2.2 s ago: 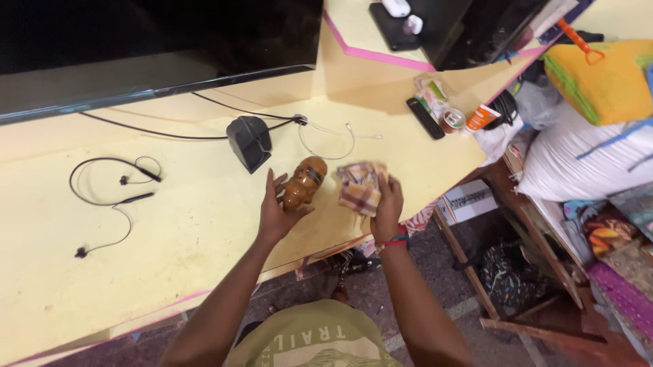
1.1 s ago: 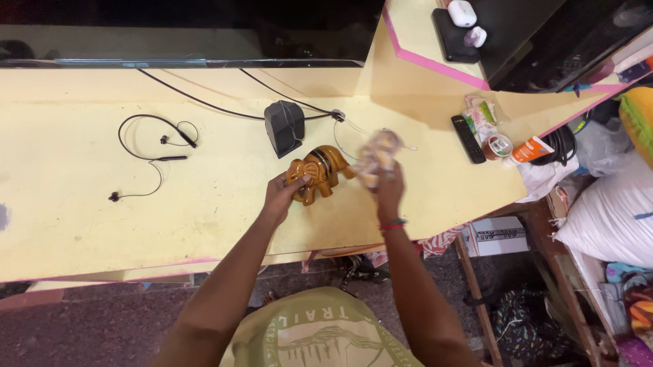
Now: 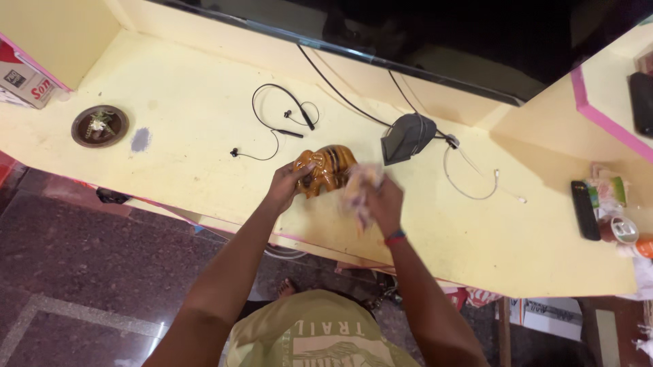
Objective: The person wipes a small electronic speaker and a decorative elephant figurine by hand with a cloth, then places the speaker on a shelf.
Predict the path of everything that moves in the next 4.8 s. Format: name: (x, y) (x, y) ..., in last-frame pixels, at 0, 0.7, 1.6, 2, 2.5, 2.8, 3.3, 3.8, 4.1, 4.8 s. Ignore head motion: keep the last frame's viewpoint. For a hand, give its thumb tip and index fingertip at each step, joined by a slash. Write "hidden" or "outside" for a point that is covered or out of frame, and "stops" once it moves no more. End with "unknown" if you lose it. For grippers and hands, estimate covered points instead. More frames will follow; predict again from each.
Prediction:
brown ceramic elephant figurine: (325, 169) (322, 165) (291, 125) (297, 113) (291, 106) (280, 104) (303, 109) (299, 121) (271, 105) (280, 144)
purple, yellow and white checked cloth: (361, 191) (317, 172) (299, 140) (349, 125) (337, 128) (359, 152) (343, 137) (355, 74) (333, 129) (294, 111)
left hand: (311, 165)/(313, 165) (297, 167)/(303, 165) (266, 142)/(281, 130) (262, 130)/(282, 117) (258, 122)/(271, 110) (248, 124)/(267, 107) (270, 131)/(284, 116) (270, 128)/(268, 108) (251, 118)/(241, 93) (277, 153)/(297, 112)
right hand: (363, 180)/(370, 168) (345, 178)/(336, 177) (308, 180)/(290, 155) (346, 154)/(347, 125) (354, 147)/(338, 124) (385, 148)/(375, 127) (377, 125)/(358, 102) (336, 104)/(338, 93) (360, 113)/(363, 85) (287, 176)/(287, 115)

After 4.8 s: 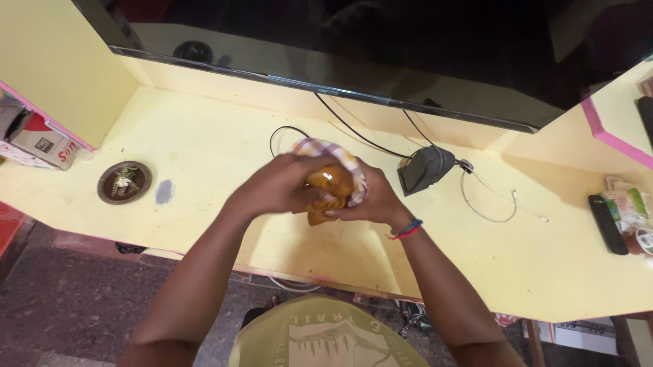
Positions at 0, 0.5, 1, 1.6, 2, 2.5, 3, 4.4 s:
brown ceramic elephant figurine: (326, 189) (331, 178) (304, 181) (307, 178) (325, 195) (292, 161) (308, 186) (311, 196)
purple, yellow and white checked cloth: (337, 158) (344, 205) (374, 160) (314, 161) (336, 156) (339, 210) (352, 149) (359, 200)
left hand: (327, 197)/(343, 161) (313, 201)/(300, 183) (310, 193)/(288, 167) (317, 182)/(305, 164) (320, 191)/(317, 169) (260, 156)/(272, 148) (289, 168)/(293, 169) (285, 175)/(294, 171)
right hand: (331, 216)/(330, 161) (347, 190)/(338, 177) (359, 172)/(359, 153) (321, 186)/(325, 171) (375, 176)/(361, 160) (351, 204)/(348, 197) (339, 177)/(345, 171) (364, 174)/(343, 175)

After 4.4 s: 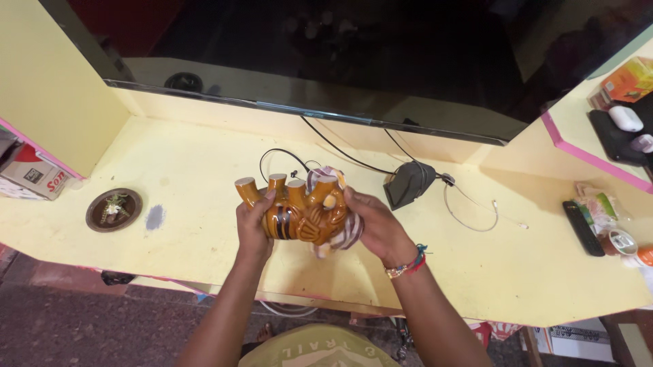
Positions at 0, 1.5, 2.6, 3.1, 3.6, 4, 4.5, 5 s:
brown ceramic elephant figurine: (296, 215) (295, 190) (319, 64) (324, 44) (322, 98) (323, 114) (329, 137) (307, 145)
purple, yellow and white checked cloth: (343, 216) (334, 207) (373, 86) (383, 79) (350, 161) (366, 151) (355, 188) (342, 208)
left hand: (269, 196)/(278, 192) (270, 159)/(283, 161) (290, 25)/(309, 23) (310, 20)/(308, 0) (311, 67)/(285, 60) (300, 87)/(298, 87) (300, 110)/(319, 96) (275, 125)/(280, 121)
right hand: (347, 190)/(327, 193) (327, 219)/(323, 207) (346, 110)/(363, 56) (357, 82)/(377, 47) (367, 123)/(365, 106) (359, 140)/(365, 120) (354, 167)/(364, 141) (342, 173)/(341, 159)

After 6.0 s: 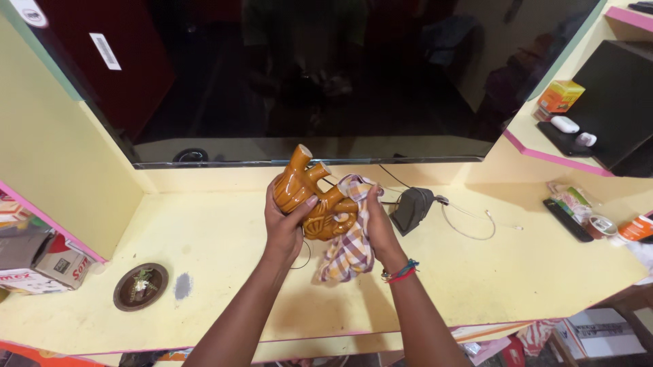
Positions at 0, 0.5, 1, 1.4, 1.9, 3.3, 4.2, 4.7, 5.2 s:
brown ceramic elephant figurine: (313, 202) (304, 214) (276, 222) (276, 225) (296, 259) (314, 226) (290, 233) (267, 219) (278, 209)
purple, yellow and white checked cloth: (350, 236) (375, 202) (338, 225) (306, 246) (274, 205) (328, 277) (289, 184) (323, 222) (306, 268)
left hand: (314, 202)/(292, 173) (303, 213)/(281, 195) (260, 218)/(257, 202) (253, 211)/(275, 197) (280, 229)/(293, 213) (274, 226)/(280, 217) (278, 224)/(301, 218) (238, 218)/(279, 214) (268, 228)/(272, 211)
right hand: (371, 190)/(352, 189) (376, 190)/(369, 193) (356, 209)/(346, 204) (320, 232)/(310, 231) (289, 207)/(269, 191) (351, 212)/(344, 207) (292, 216)/(294, 191) (329, 208)/(328, 191) (306, 228)/(306, 206)

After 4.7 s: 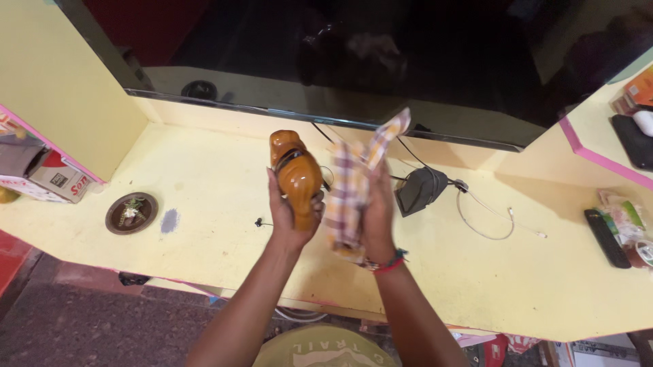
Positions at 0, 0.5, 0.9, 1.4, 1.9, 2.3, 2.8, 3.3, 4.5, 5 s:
brown ceramic elephant figurine: (295, 175) (308, 168) (311, 174) (317, 157) (296, 147) (301, 158) (314, 172) (322, 173) (380, 207) (369, 194)
purple, yellow and white checked cloth: (352, 189) (328, 232) (357, 216) (308, 181) (313, 238) (338, 218) (362, 206) (355, 247) (382, 256) (445, 251)
left hand: (266, 170)/(308, 173) (295, 185)/(300, 168) (295, 166)/(300, 156) (284, 166)/(296, 156) (257, 170)/(280, 161) (264, 174)/(284, 167) (272, 185)/(288, 172) (288, 182)/(299, 161) (364, 190)/(393, 195) (346, 176)/(382, 171)
right hand: (362, 175)/(362, 157) (334, 193)/(338, 169) (345, 178)/(352, 166) (306, 209)/(303, 189) (330, 200)/(328, 191) (367, 203)/(362, 186) (386, 188)/(373, 176) (363, 223)/(361, 215) (392, 249)/(400, 231) (485, 248)/(475, 234)

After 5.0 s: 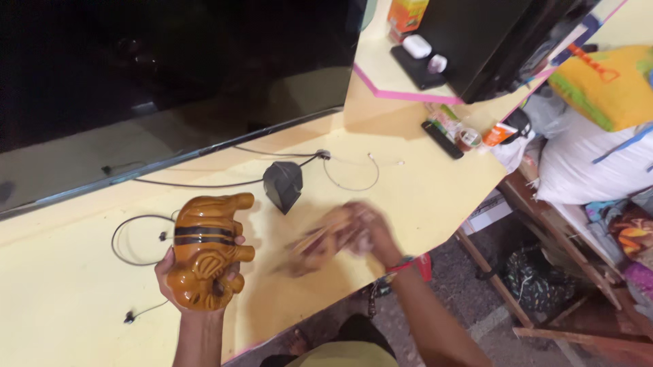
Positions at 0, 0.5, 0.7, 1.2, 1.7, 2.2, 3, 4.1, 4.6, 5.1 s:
brown ceramic elephant figurine: (207, 250) (281, 224) (297, 218) (306, 209) (319, 195) (318, 192) (336, 154) (377, 88) (360, 100) (319, 142)
purple, yellow and white checked cloth: (329, 236) (401, 91) (394, 86) (369, 70) (397, 73) (501, 54) (545, 56) (521, 74) (453, 113) (379, 71)
left hand: (164, 251)/(209, 215) (245, 220)/(281, 191) (264, 215)/(294, 187) (274, 204)/(303, 178) (290, 185)/(322, 169) (289, 180)/(323, 165) (308, 137)/(348, 130) (355, 63)/(392, 62) (335, 74)/(373, 70) (287, 122)/(327, 109)
right hand: (357, 215)/(345, 204) (391, 110)/(404, 73) (388, 110)/(391, 77) (342, 71)/(346, 58) (363, 89)/(363, 67) (517, 73)/(546, 40) (606, 4)/outside (539, 70)/(567, 42) (458, 124)/(481, 93) (351, 57)/(353, 51)

